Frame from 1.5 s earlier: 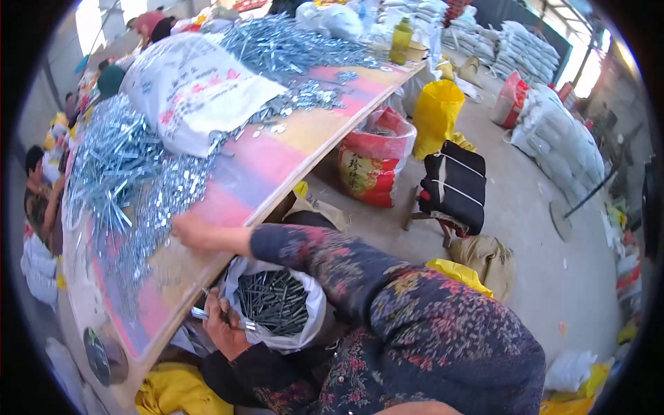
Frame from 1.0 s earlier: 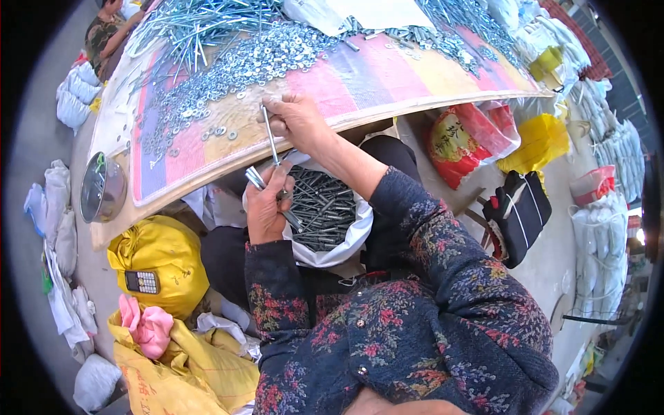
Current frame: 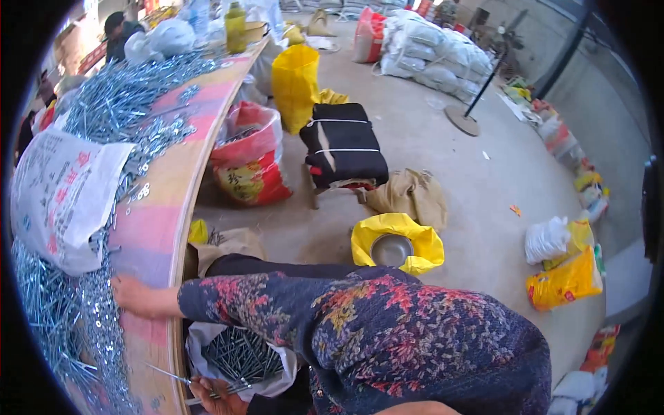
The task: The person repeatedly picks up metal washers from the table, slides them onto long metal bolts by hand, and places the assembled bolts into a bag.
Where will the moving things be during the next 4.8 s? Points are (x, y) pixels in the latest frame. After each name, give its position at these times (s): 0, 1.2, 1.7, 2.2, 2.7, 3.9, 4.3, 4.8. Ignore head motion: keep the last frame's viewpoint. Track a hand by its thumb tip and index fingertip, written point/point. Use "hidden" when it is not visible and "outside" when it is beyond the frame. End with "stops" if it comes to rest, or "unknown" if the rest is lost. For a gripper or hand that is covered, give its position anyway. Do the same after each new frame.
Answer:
bunch of long metal bolts: (213, 395) (210, 391) (221, 400) (215, 393) (196, 412) (220, 407) (205, 405) (201, 388)
long metal bolt: (171, 375) (175, 352) (181, 369) (167, 377) (161, 393) (166, 397) (173, 372) hidden
left hand: (194, 381)/(190, 370) (215, 369)/(211, 364) (208, 381)/(211, 381) (193, 377)/(198, 376) (191, 396)/(192, 392) (208, 394)/(206, 388) (201, 381)/(198, 378) (219, 375)/(205, 370)
right hand: (124, 290)/(121, 285) (151, 336)/(158, 331) (170, 371)/(169, 360) (164, 355)/(163, 349) outside (183, 397)/(175, 386) (196, 384)/(194, 374) (214, 391)/(210, 380)

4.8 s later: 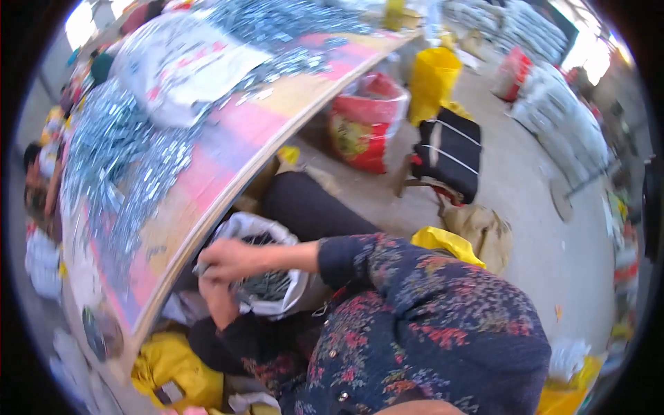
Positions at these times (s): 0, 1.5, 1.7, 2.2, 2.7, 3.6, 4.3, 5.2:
bunch of long metal bolts: (201, 270) (211, 256) (219, 244) (229, 230) (221, 242) (204, 273) (194, 276) (193, 266)
long metal bolt: hidden (208, 219) (228, 209) (248, 198) (236, 205) (203, 235) (183, 240) (182, 230)
short metal sleeve: hidden (212, 169) (225, 177) (249, 164) (245, 157) hidden hidden hidden
small metal washer: hidden hidden hidden hidden hidden hidden (177, 227) (196, 246)
left hand: (225, 269)/(216, 259) (221, 243)/(231, 241) (233, 241)/(244, 243) (245, 221)/(254, 226) (235, 232)/(243, 236) (212, 261)/(218, 255) (198, 259)/(202, 252) (197, 248)/(203, 244)
right hand: (211, 275)/(214, 267) (213, 162)/(213, 169) (222, 174)/(225, 178) (246, 162)/(257, 170) (243, 161)/(250, 168) (201, 234)/(209, 238) (170, 213)/(174, 220) (171, 193)/(174, 187)

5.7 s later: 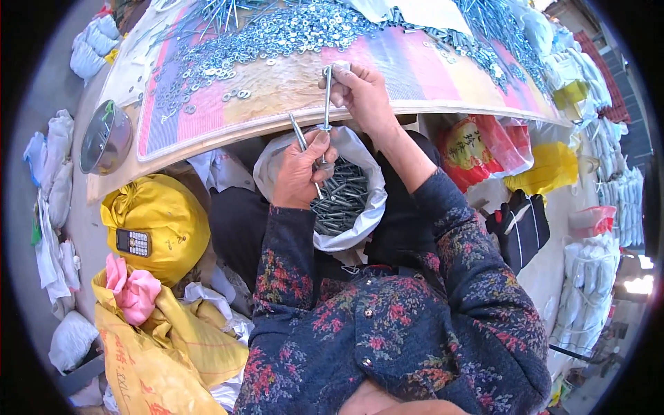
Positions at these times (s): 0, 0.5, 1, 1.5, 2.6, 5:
bunch of long metal bolts: (303, 143) (315, 165) (287, 150) (285, 152) (272, 130) (258, 148)
long metal bolt: (328, 101) (320, 115) (301, 101) (296, 105) (300, 117) (283, 122)
left hand: (325, 132)/(334, 136) (312, 133)/(322, 133) (307, 137)/(305, 135) (300, 137)/(301, 136) (305, 130)/(310, 126) (296, 147)/(294, 144)
right hand: (335, 70)/(327, 79) (330, 68)/(327, 71) (380, 40)/(386, 39) (350, 45)/(354, 42) (282, 186)/(279, 163) (354, 54)/(290, 55)

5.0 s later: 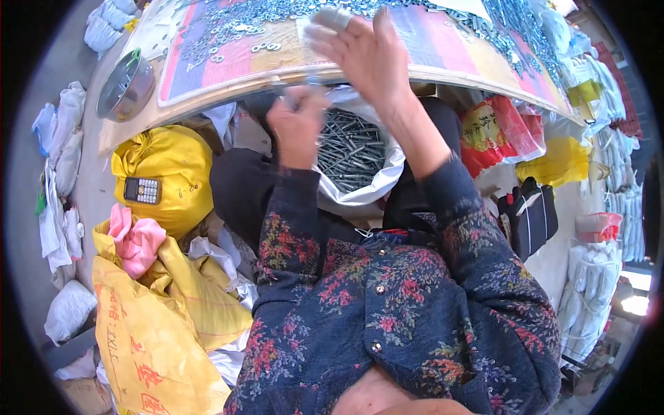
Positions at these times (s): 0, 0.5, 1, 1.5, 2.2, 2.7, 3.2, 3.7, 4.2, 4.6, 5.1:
bunch of long metal bolts: (285, 95) (270, 79) (306, 81) (297, 118) (263, 158) (314, 122) (301, 105) (300, 100) (281, 94) (258, 110) (286, 98)
long metal bolt: (312, 73) (286, 56) (322, 60) (310, 97) (268, 107) (342, 80) (326, 63) (322, 57) (302, 59) (276, 68) (333, 73)
left hand: (322, 97)/(321, 94) (306, 83)/(305, 87) (319, 94)/(317, 100) (330, 130)/(325, 129) (298, 147)/(297, 145) (355, 125)/(352, 123) (335, 101)/(332, 101) (334, 97)/(332, 97) (315, 91)/(313, 93) (289, 106)/(289, 103) (318, 112)/(314, 101)
right hand: (385, 12)/(324, 12) (354, 13)/(301, 29) (316, 76)/(316, 82) (303, 106)/(303, 115) (311, 167)/(299, 143) (347, 96)/(337, 102) (339, 98)/(331, 89) (359, 69)/(348, 52) (301, 162)/(302, 153) (293, 135)/(295, 107) (327, 96)/(329, 100)

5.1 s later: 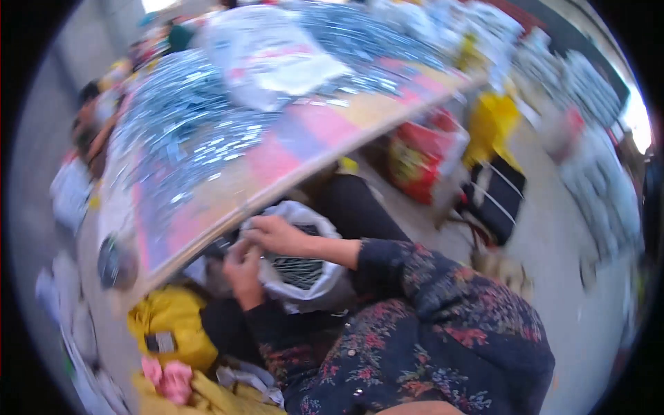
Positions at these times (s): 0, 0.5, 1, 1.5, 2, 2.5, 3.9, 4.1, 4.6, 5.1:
bunch of long metal bolts: (226, 247) (238, 253) (250, 259) (264, 208) (248, 224) (258, 225) (220, 249) stops
long metal bolt: (247, 213) (252, 246) hidden hidden hidden hidden hidden hidden hidden hidden
long metal bolt: hidden hidden hidden (284, 175) (259, 189) (271, 191) (220, 215) (220, 206) (216, 211) (221, 209)
small metal washer: hidden hidden hidden hidden hidden hidden (221, 193) (222, 189) (226, 205) (231, 225)
left hand: (253, 247)/(247, 240) (278, 254)/(272, 247) (270, 265)/(267, 260) (282, 203)/(290, 209) (262, 217)/(272, 218) (272, 217)/(283, 222) (233, 233)/(239, 230) (236, 231)/(242, 229) stops
right hand: (249, 234)/(255, 234) (265, 253)/(269, 252) (266, 242)/(271, 243) (293, 150)/(296, 165) (287, 109)/(298, 104) (285, 139)/(283, 147) (217, 186)/(222, 189) (229, 193)/(220, 182) (232, 221)/(239, 221) (235, 187)/(231, 182)

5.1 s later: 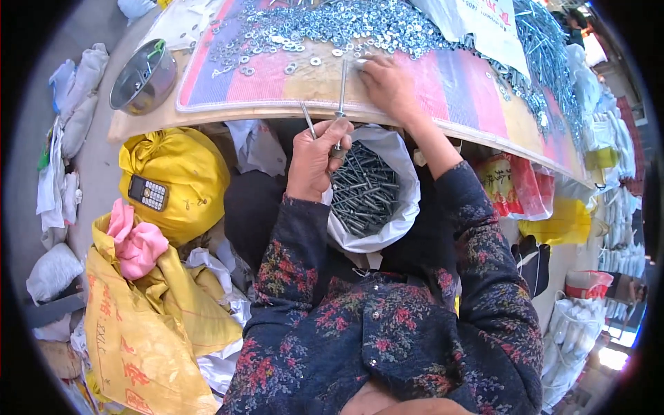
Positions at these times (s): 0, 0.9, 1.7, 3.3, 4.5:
bunch of long metal bolts: (311, 127) (332, 130) (327, 133) (348, 133) (351, 135)
long metal bolt: (342, 89) (366, 97) (357, 98) (378, 99) (392, 108)
small metal washer: (340, 114) (360, 123) (354, 126) hidden (382, 134)
left hand: (344, 121)/(349, 128) (365, 129)/(367, 131) (357, 132)/(360, 139) (366, 134)/(370, 138) (383, 140)/(381, 144)
right hand: (362, 75)/(362, 66) (372, 58)/(375, 54) (369, 68)/(376, 63) (396, 75)/(400, 75) (426, 69)/(425, 57)

